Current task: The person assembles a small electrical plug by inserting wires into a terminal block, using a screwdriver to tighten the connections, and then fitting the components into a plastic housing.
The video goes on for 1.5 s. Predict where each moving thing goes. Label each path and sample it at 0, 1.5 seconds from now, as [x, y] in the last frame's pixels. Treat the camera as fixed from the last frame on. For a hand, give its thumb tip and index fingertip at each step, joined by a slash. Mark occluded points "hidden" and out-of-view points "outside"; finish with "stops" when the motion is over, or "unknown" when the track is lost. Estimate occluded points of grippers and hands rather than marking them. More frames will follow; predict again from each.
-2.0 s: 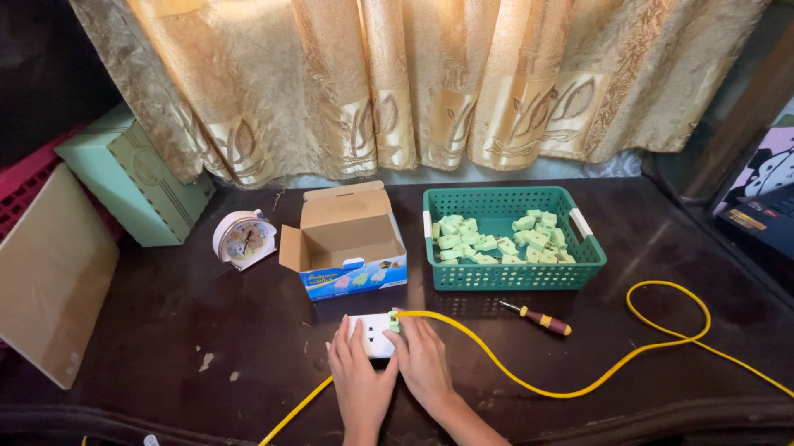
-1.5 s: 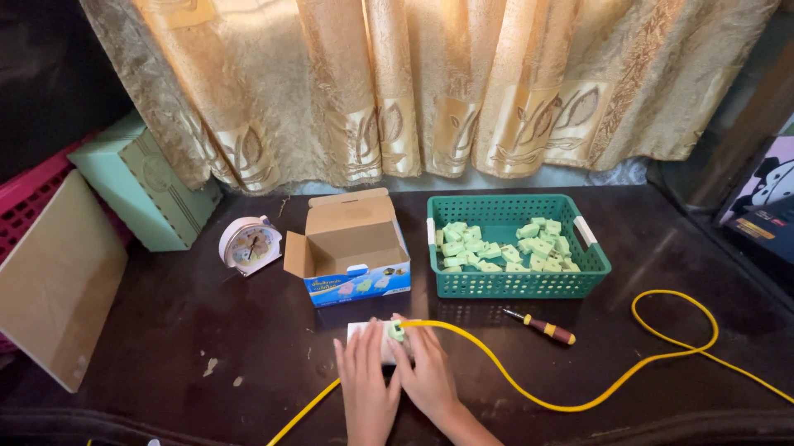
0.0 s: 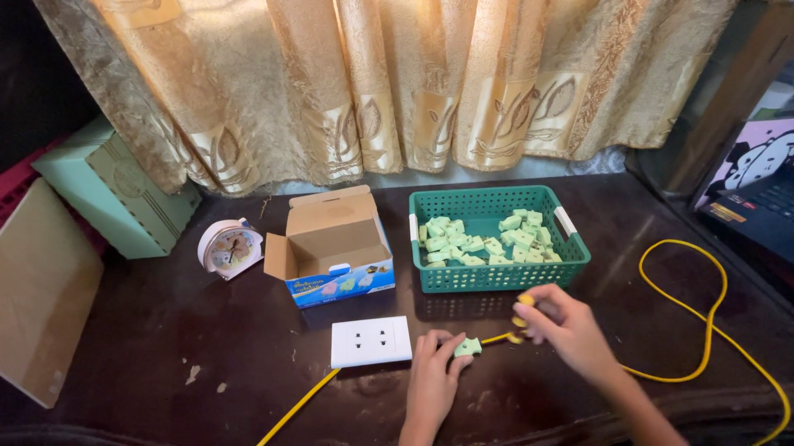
maroon and yellow screwdriver: [521, 317] [472, 321]
right hand: [520, 311]/[523, 308] [481, 307]/[465, 303]

